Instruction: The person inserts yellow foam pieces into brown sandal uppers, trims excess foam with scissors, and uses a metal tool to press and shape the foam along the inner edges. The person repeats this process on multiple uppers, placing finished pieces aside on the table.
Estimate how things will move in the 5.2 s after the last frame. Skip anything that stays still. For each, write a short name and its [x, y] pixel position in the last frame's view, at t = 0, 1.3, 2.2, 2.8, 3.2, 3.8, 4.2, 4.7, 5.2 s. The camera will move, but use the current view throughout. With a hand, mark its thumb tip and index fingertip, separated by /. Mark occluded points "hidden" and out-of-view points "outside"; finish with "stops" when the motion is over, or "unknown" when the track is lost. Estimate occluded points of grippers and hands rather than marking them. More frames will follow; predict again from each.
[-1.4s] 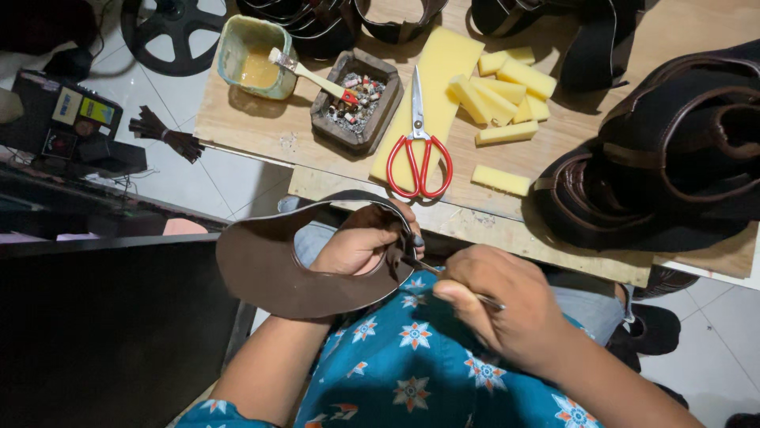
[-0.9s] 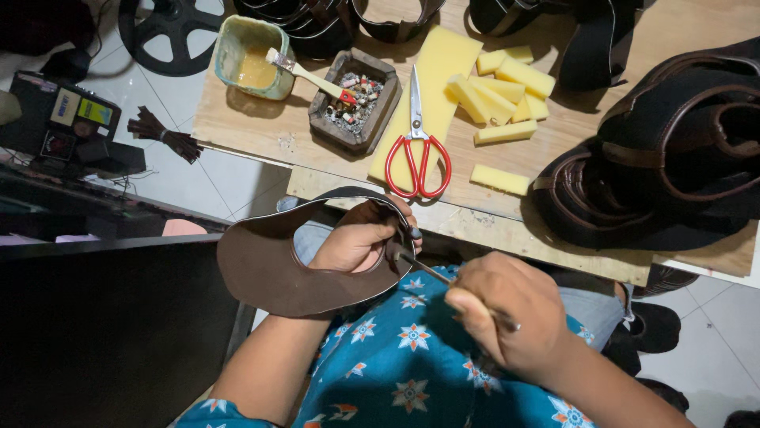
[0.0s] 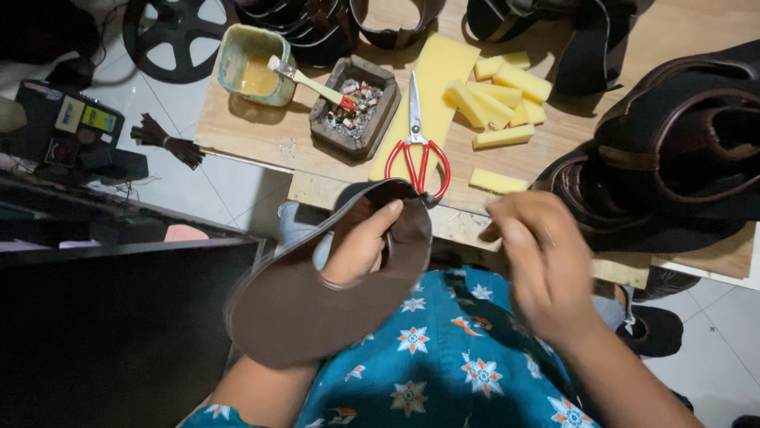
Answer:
brown sandal upper: [318, 297] [371, 299] [368, 287] [390, 311] [419, 306] [317, 245] [318, 245] [326, 243] [335, 229]
thin metal tool: [487, 216] [463, 214] [483, 240] [468, 220] [477, 234] [496, 261] [512, 285] [510, 271] [502, 256]
left hand: [400, 207]/[410, 212] [428, 223]/[432, 210] [422, 226]/[422, 210] [438, 221]/[415, 216] [429, 234]/[410, 229] [427, 235]/[433, 221] [424, 239]/[432, 224] [430, 243]/[437, 228] [433, 253]/[450, 245]
right hand: [491, 232]/[484, 218] [439, 228]/[437, 228] [461, 241]/[465, 235] [459, 233]/[461, 225] [451, 241]/[452, 229] [551, 263]/[521, 250] [503, 294]/[514, 293] [492, 265]/[501, 269] [490, 255]/[502, 256]

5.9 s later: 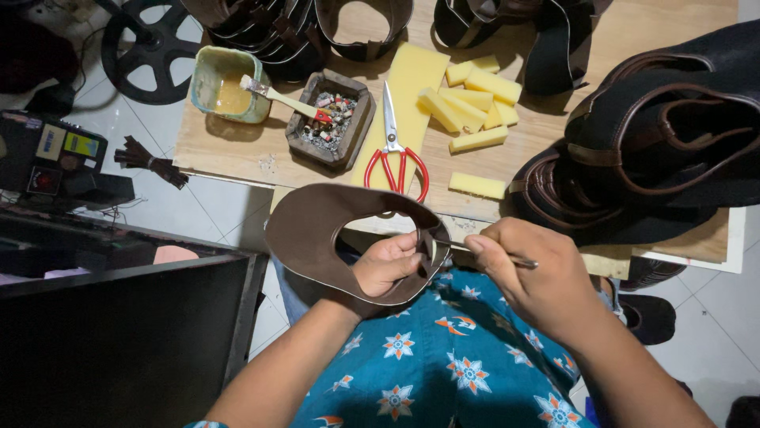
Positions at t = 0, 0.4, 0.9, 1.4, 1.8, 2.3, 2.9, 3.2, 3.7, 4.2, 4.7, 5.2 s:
brown sandal upper: [323, 243] [322, 243] [319, 248] [323, 247] [320, 244] [324, 243] [320, 261] [331, 255] [374, 270] [387, 323] [385, 336] [384, 329]
thin metal tool: [484, 252] [490, 260] [493, 259] [491, 263] [498, 265] [483, 264] [508, 250] [488, 241] [461, 229] [439, 219] [441, 225] [444, 231]
left hand: [421, 258]/[443, 241] [419, 256]/[442, 240] [422, 258]/[442, 242] [423, 259]/[444, 238] [418, 257]/[440, 241] [422, 259]/[443, 240] [429, 263]/[442, 239] [427, 253]/[432, 221] [435, 258]/[439, 230] [416, 230]/[407, 225] [418, 238]/[423, 235] [415, 238]/[427, 238]
right hand: [471, 246]/[480, 252] [479, 256]/[490, 259] [482, 250]/[485, 255] [471, 265]/[489, 266] [485, 266]/[494, 268] [463, 269]/[480, 265] [503, 250]/[496, 251] [500, 230]/[494, 221] [435, 243]/[426, 236] [432, 239]/[437, 226] [429, 245]/[432, 241] [430, 241]/[435, 228]

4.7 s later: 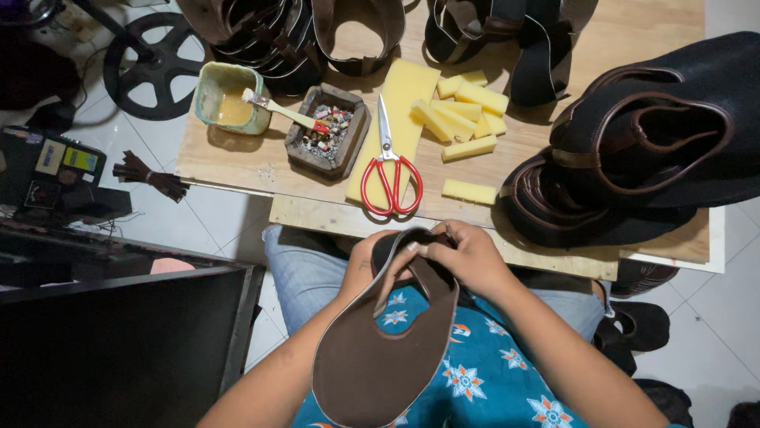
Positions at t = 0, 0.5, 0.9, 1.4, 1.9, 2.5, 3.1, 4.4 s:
brown sandal upper: [382, 342] [381, 335] [395, 335] [394, 334] [397, 315] [474, 207] [484, 196] [305, 248]
thin metal tool: [436, 232] [438, 238] [435, 254] [444, 248] hidden hidden hidden [503, 224]
left hand: [414, 245]/[418, 242] [410, 243]/[422, 244] [403, 252]/[415, 253] [412, 234]/[417, 245] [420, 237]/[422, 226] [420, 205]/[417, 188] [410, 207]/[405, 191] [398, 235]/[411, 230]
right hand: [424, 252]/[427, 248] [426, 247]/[429, 235] [424, 255]/[433, 247] [423, 250]/[438, 237] [441, 219]/[446, 215] [439, 203]/[430, 201] [450, 210]/[446, 211] [505, 213]/[483, 205]

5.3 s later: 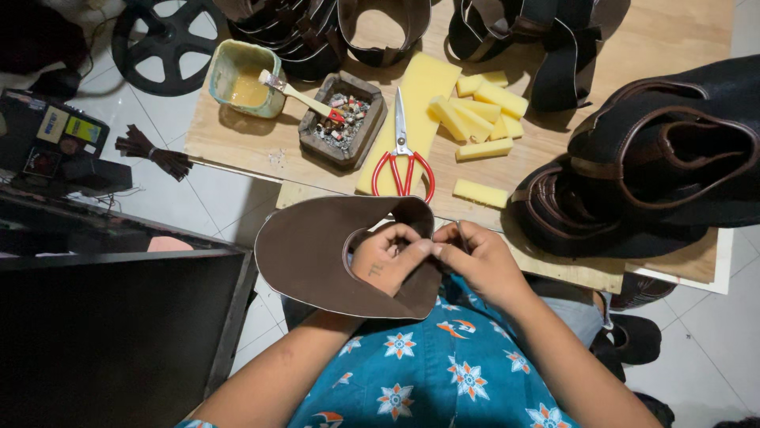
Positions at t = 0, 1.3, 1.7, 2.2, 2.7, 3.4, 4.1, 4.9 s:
brown sandal upper: [327, 259] [347, 260] [324, 256] [320, 250] [319, 250] [316, 261] [315, 258] [315, 255]
thin metal tool: [458, 233] [438, 257] [452, 261] [474, 267] [473, 269] [478, 268] [467, 272] [480, 276]
left hand: [426, 245]/[424, 246] [424, 247]/[420, 261] [411, 246]/[415, 252] [399, 245]/[413, 245] [398, 246]/[415, 248] [419, 259]/[407, 261] [407, 258]/[405, 261] [412, 259]/[402, 263]
right hand: [437, 249]/[435, 244] [437, 258]/[442, 246] [477, 235]/[471, 229] [468, 268]/[470, 264] [469, 270]/[469, 271] [479, 266]/[472, 266] [473, 271]/[467, 271] [483, 271]/[478, 274]

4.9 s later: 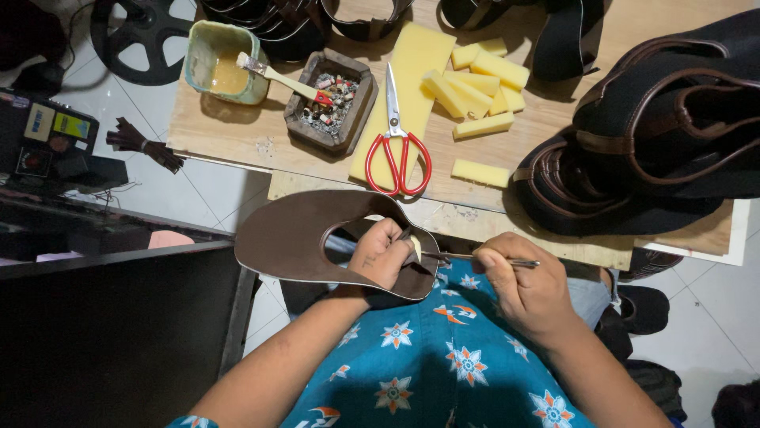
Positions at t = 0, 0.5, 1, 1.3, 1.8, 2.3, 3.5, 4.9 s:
brown sandal upper: [313, 244] [313, 248] [312, 250] [309, 249] [315, 245] [320, 245] [347, 242] [298, 232]
thin metal tool: [482, 259] [487, 248] [494, 252] [499, 265] [501, 265] [456, 237] [460, 238] [485, 259]
left hand: [413, 243]/[404, 248] [417, 253]/[407, 255] [405, 251]/[409, 249] [408, 247]/[410, 232] [417, 254]/[414, 228] [422, 240]/[408, 220] [417, 235]/[401, 225] [401, 232]/[418, 224]
right hand: [486, 255]/[481, 258] [494, 244]/[485, 252] [511, 252]/[499, 253] [509, 262]/[501, 262] [503, 264]/[497, 260] [465, 224]/[464, 225] [436, 237]/[447, 230] [469, 264]/[473, 255]

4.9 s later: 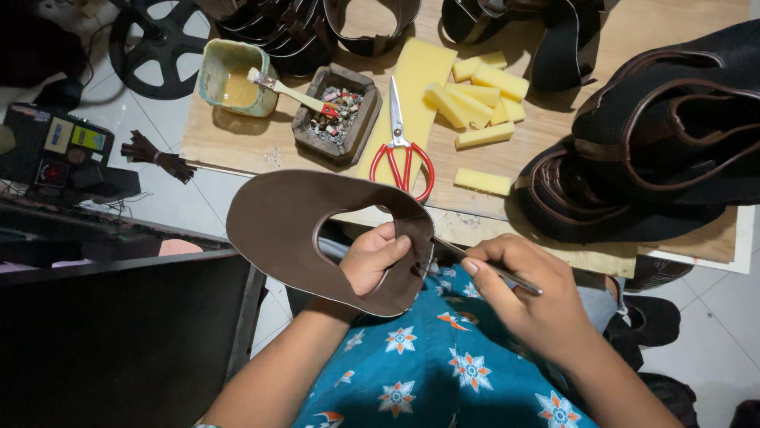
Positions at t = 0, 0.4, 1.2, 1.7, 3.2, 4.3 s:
brown sandal upper: [304, 240] [312, 265] [327, 253] [336, 259] [367, 263] [394, 322]
thin metal tool: [487, 265] [501, 238] [509, 238] [465, 213] [454, 220] [470, 230]
left hand: [405, 240]/[422, 232] [417, 244]/[427, 230] [412, 232]/[418, 226] [420, 236]/[429, 230] [424, 251]/[427, 218] [408, 234]/[396, 213]
right hand: [471, 271]/[476, 262] [492, 232]/[482, 234] [509, 234]/[504, 233] [444, 231]/[451, 227] [431, 245]/[426, 233] [438, 250]/[441, 243]

